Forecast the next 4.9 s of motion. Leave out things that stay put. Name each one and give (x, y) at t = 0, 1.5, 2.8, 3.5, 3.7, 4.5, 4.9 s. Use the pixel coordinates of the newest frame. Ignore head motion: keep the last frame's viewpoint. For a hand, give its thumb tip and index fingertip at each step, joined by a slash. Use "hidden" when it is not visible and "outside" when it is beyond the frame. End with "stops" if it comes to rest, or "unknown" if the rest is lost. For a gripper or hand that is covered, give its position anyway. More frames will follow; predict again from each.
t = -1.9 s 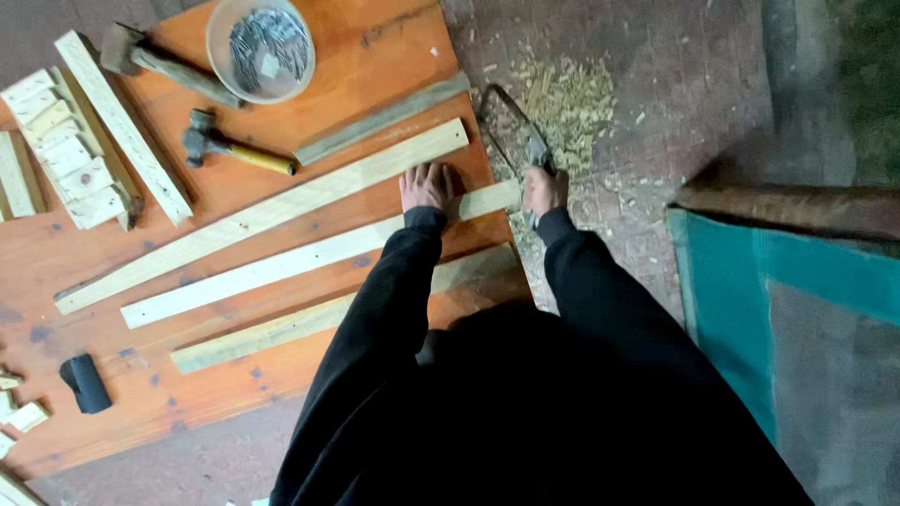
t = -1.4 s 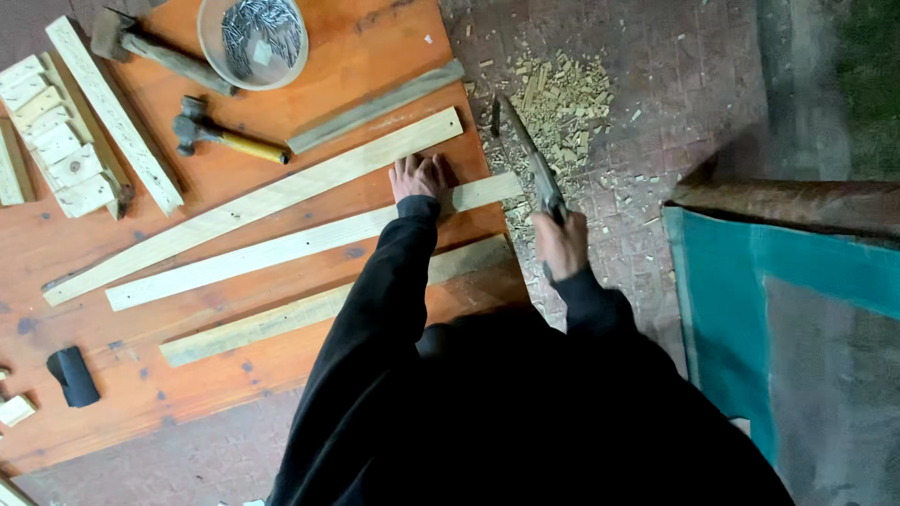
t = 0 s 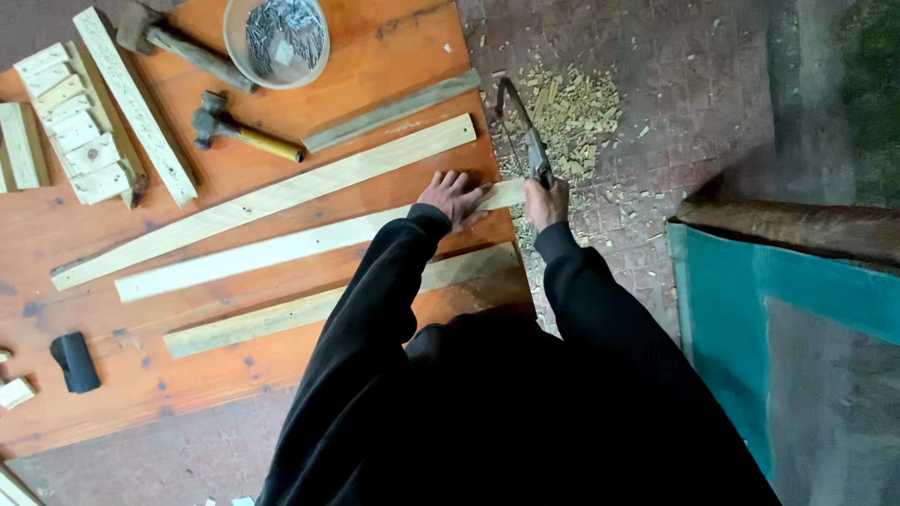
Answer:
metal-frame hacksaw: (523, 136) (535, 141) (559, 181) (557, 161) (597, 206) (534, 132) (544, 135)
long pale wooden slat: (323, 239) (329, 237) (336, 259) (337, 246) (336, 244) (337, 242) (334, 230)
left hand: (486, 217)/(480, 191) (486, 219)/(484, 193) (472, 206)/(478, 190) (490, 207)/(492, 177) (493, 204)/(490, 179) (491, 205)/(491, 184) (491, 205)/(495, 175)
right hand: (529, 182)/(540, 194) (532, 188)/(539, 201) (572, 224)/(581, 254) (557, 197)/(571, 215) (607, 252)/(622, 289) (536, 158)/(544, 177) (549, 179)/(555, 197)

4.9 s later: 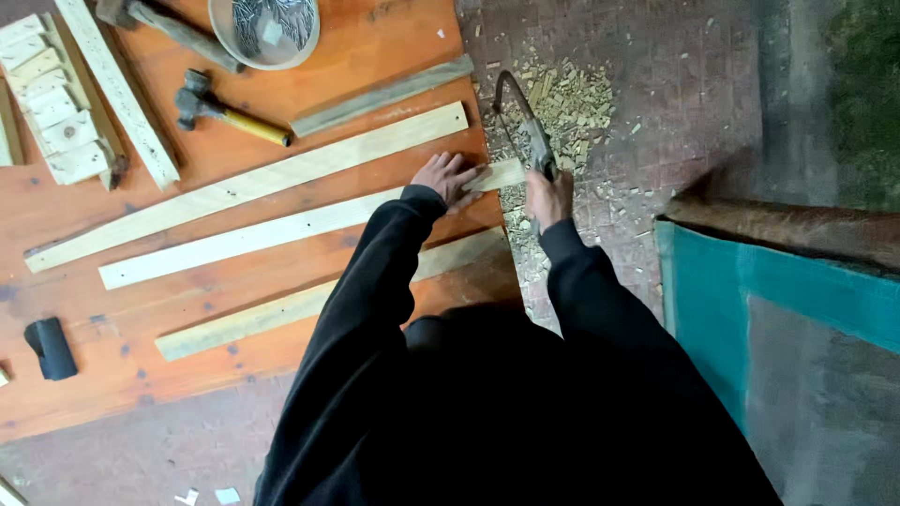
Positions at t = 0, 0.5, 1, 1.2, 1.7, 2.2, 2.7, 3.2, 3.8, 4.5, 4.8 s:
metal-frame hacksaw: (525, 131) (556, 206) (571, 212) (553, 178) (533, 136) (539, 141) (582, 213) (554, 150) (556, 201) (525, 130) (537, 143)
long pale wooden slat: (315, 222) (316, 231) (314, 225) (315, 226) (320, 223) (324, 226) (322, 227) (328, 235) (317, 226) (316, 219) (321, 226)
left hand: (474, 201)/(478, 170) (465, 215)/(477, 198) (478, 211)/(477, 186) (478, 211)/(480, 184) (483, 210)/(485, 179) (476, 212)/(480, 182) (479, 200)/(479, 174) (481, 197)/(484, 171) (480, 211)/(486, 182) stops
right hand: (529, 175)/(534, 193) (563, 244)/(582, 278) (578, 260)/(598, 300) (559, 220)/(568, 249) (538, 168)/(549, 187) (536, 185)/(559, 205) (593, 266)/(627, 304) (577, 187)/(593, 213) (564, 255)/(570, 282) (532, 177)/(536, 194) (549, 171)/(561, 189)

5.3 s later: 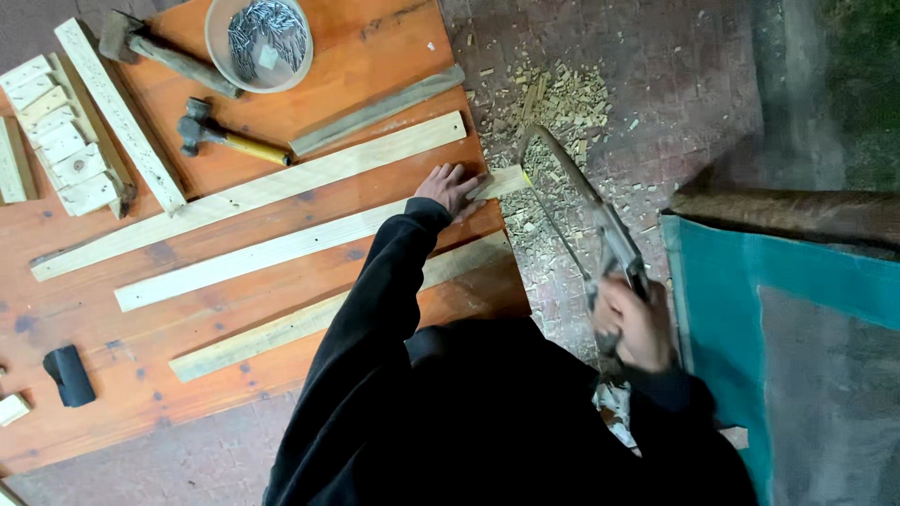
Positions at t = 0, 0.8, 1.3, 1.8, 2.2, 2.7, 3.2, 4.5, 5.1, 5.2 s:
metal-frame hacksaw: (584, 225) (524, 126) (522, 133) (537, 184) (550, 207) (580, 231) (547, 184) (564, 192) (533, 158) (521, 143)
right hand: (600, 275)/(619, 316) (533, 168)/(542, 181) (524, 183)/(529, 195) (545, 245)/(554, 269) (552, 267)/(564, 289) (596, 273)/(607, 322) (560, 224)/(567, 251) (578, 235)/(589, 261) (543, 199)/(552, 211) (531, 184)/(539, 200)

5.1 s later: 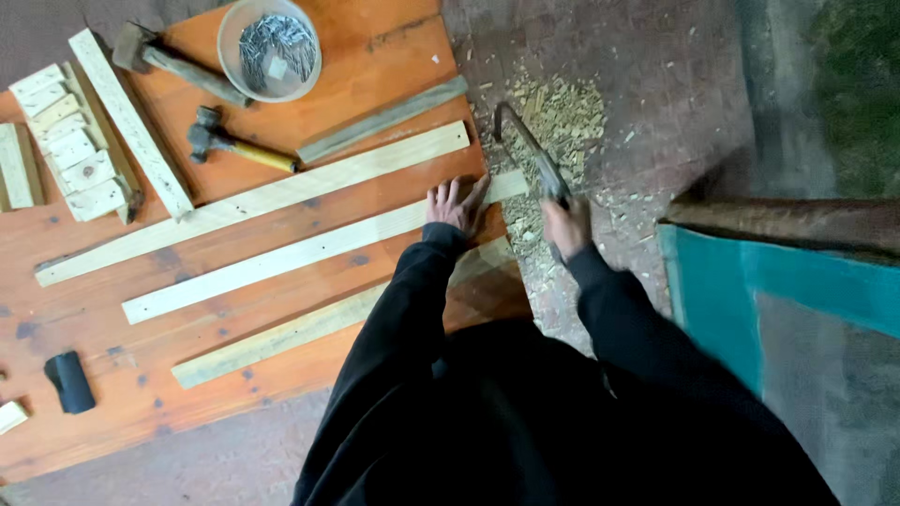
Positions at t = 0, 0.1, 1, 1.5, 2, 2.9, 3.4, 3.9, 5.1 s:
metal-frame hacksaw: (533, 160) (522, 147) (524, 146) (585, 221) (525, 144) (578, 199) (529, 150) (543, 151) (529, 139)
right hand: (543, 201)/(551, 212) (531, 186)/(538, 202) (528, 200)/(530, 212) (599, 271)/(611, 299) (531, 168)/(535, 191) (588, 234)/(601, 259) (542, 174)/(544, 196) (551, 180)/(560, 198) (534, 182)/(539, 200)

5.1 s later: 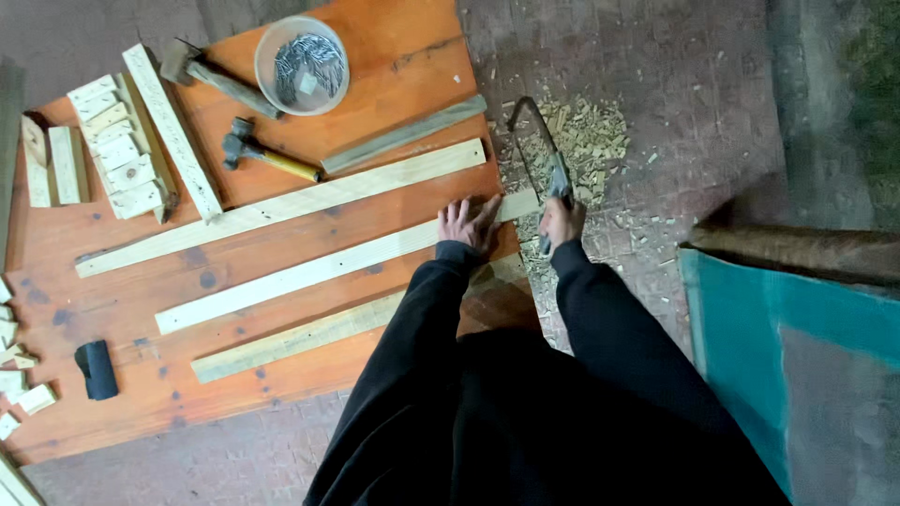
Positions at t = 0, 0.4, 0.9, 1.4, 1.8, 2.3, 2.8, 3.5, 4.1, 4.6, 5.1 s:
metal-frame hacksaw: (541, 159) (575, 227) (576, 226) (570, 217) (578, 213) (570, 205) (547, 174) (552, 168) (602, 262) (599, 278) (524, 193)
long pale wooden slat: (350, 259) (349, 254) (348, 251) (344, 251) (346, 255) (347, 261) (348, 261) (352, 260) (347, 264) (352, 273) (347, 287)
left hand: (498, 224)/(500, 197) (499, 231)/(497, 209) (498, 232)/(496, 211) (496, 223)/(485, 210) (500, 219)/(490, 202) (496, 214)/(497, 187) (499, 216)/(497, 193) (499, 213)/(498, 185) (496, 219)/(495, 189) (477, 250)/(482, 225) (446, 271)/(448, 245)
right hand: (545, 201)/(549, 219) (589, 275)/(599, 298) (588, 258)/(603, 287) (580, 253)/(588, 283) (598, 244)/(612, 279) (576, 250)/(579, 279) (556, 208)/(559, 232) (564, 196)/(575, 214) (617, 315)/(625, 352) (630, 339)/(645, 367) (550, 276)/(565, 271)

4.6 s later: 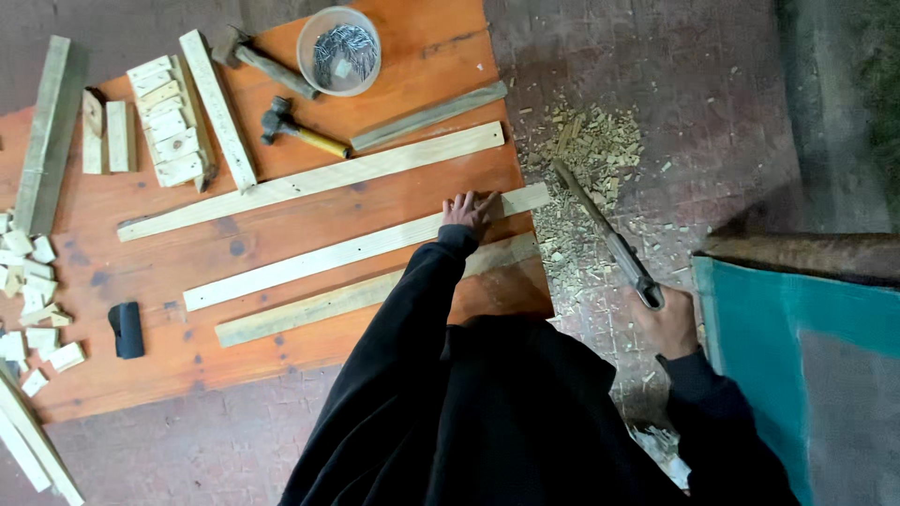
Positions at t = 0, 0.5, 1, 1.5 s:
metal-frame hacksaw: (605, 233) (536, 154) (453, 72) (445, 58)
long pale wooden slat: (370, 245) (364, 258) (356, 258) (356, 258)
left hand: (490, 224)/(495, 200) (459, 244)/(462, 218) (409, 171)/(395, 142) (389, 159)/(387, 132)
right hand: (633, 290)/(648, 316) (559, 234)/(573, 228) (480, 154)/(488, 149) (466, 141)/(470, 131)

